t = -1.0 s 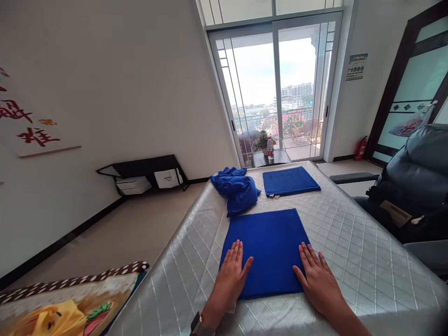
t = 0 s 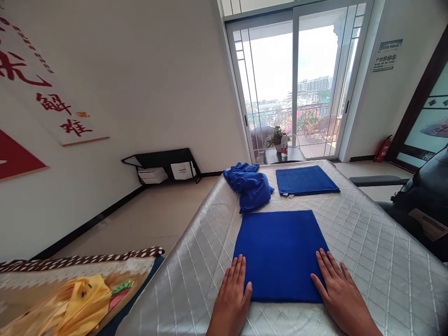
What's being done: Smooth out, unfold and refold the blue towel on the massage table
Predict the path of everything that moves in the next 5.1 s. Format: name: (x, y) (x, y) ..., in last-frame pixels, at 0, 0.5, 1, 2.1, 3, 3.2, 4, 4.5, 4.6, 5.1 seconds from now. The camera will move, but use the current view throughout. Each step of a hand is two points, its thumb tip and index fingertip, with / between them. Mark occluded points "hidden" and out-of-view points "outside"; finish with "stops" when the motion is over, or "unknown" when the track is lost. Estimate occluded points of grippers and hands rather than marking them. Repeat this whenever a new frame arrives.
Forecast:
left hand: (247, 282)/(245, 259) (244, 285)/(243, 261) (242, 289)/(242, 261) (312, 272)/(314, 242) (265, 238)/(257, 223) (259, 235)/(250, 223) (259, 236)/(249, 223) (257, 235)/(246, 223) (257, 234)/(246, 223) (320, 224)/(316, 214)
right hand: (313, 279)/(315, 255) (311, 278)/(315, 254) (311, 278)/(313, 256) (304, 243)/(306, 229) unknown

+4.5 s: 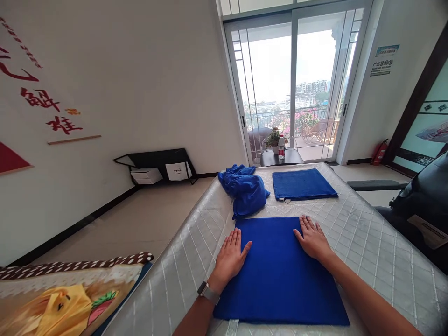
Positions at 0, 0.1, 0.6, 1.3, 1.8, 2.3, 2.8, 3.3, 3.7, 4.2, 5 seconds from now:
left hand: (250, 244)/(239, 231) (250, 244)/(239, 231) (318, 234)/(313, 222) (298, 229)/(292, 218) (256, 228)/(250, 219) (254, 228)/(247, 219) (252, 229)/(247, 219) (252, 230)/(246, 219) (254, 228)/(246, 219) (254, 231)/(248, 220) (273, 234)/(266, 222)

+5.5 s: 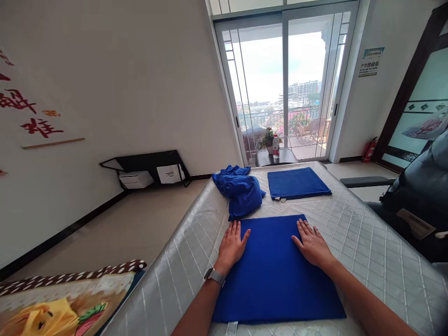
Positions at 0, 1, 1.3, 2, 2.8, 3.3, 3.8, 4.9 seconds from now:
left hand: (249, 233)/(240, 222) (249, 232)/(239, 222) (250, 232)/(240, 222) (297, 230)/(293, 219) (252, 230)/(244, 220) (252, 231)/(244, 221) (252, 231)/(244, 221) (287, 244)/(280, 229)

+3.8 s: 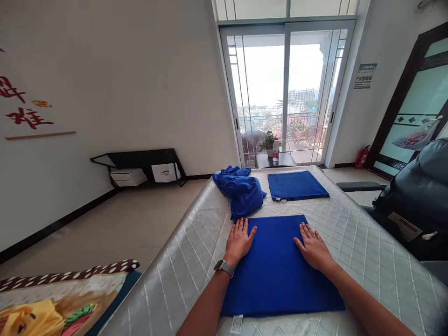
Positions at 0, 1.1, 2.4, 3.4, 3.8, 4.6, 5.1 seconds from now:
left hand: (255, 230)/(247, 220) (289, 242)/(282, 228) (249, 247)/(240, 233) (308, 255)/(300, 236) (255, 255)/(246, 239) (250, 258)/(239, 241) (297, 274)/(289, 248)
right hand: (295, 240)/(300, 226) (298, 240)/(301, 226) (299, 255)/(304, 237) (303, 257)/(304, 238) (300, 256)/(304, 237) (304, 277)/(308, 253) (307, 278)/(309, 255)

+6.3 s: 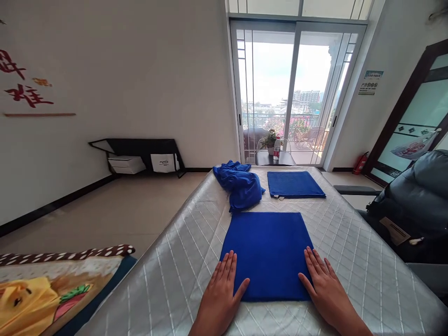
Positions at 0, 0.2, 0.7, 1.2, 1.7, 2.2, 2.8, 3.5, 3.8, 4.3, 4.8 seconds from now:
left hand: (245, 282)/(237, 254) (245, 282)/(236, 254) (297, 287)/(291, 254) (261, 251)/(254, 233) (239, 253)/(233, 235) (238, 254)/(232, 235) (242, 247)/(233, 231) (289, 235)/(282, 221) (250, 228)/(241, 217) (246, 229)/(238, 217) (246, 229)/(239, 217)
right hand: (299, 276)/(303, 253) (301, 285)/(305, 261) (302, 286)/(304, 263) (302, 285)/(305, 262) (304, 281)/(310, 255) (291, 236)/(297, 223) (294, 237)/(297, 224) (294, 238)/(298, 224) (293, 237)/(297, 224) (291, 231)/(295, 219) (290, 224)/(295, 213)

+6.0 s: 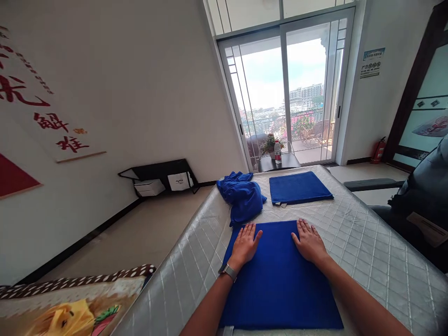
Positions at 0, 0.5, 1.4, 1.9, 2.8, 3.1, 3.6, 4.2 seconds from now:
left hand: (262, 234)/(256, 225) (248, 236)/(241, 226) (252, 240)/(247, 229) (263, 251)/(258, 235) (241, 237)/(235, 227) (253, 244)/(247, 230) (268, 254)/(264, 233) (284, 272)/(280, 249)
right hand: (293, 234)/(298, 221) (292, 234)/(298, 221) (294, 250)/(298, 234) (293, 251)/(298, 234) (293, 251)/(299, 234) (295, 256)/(301, 238) (295, 272)/(301, 250) (299, 274)/(303, 253)

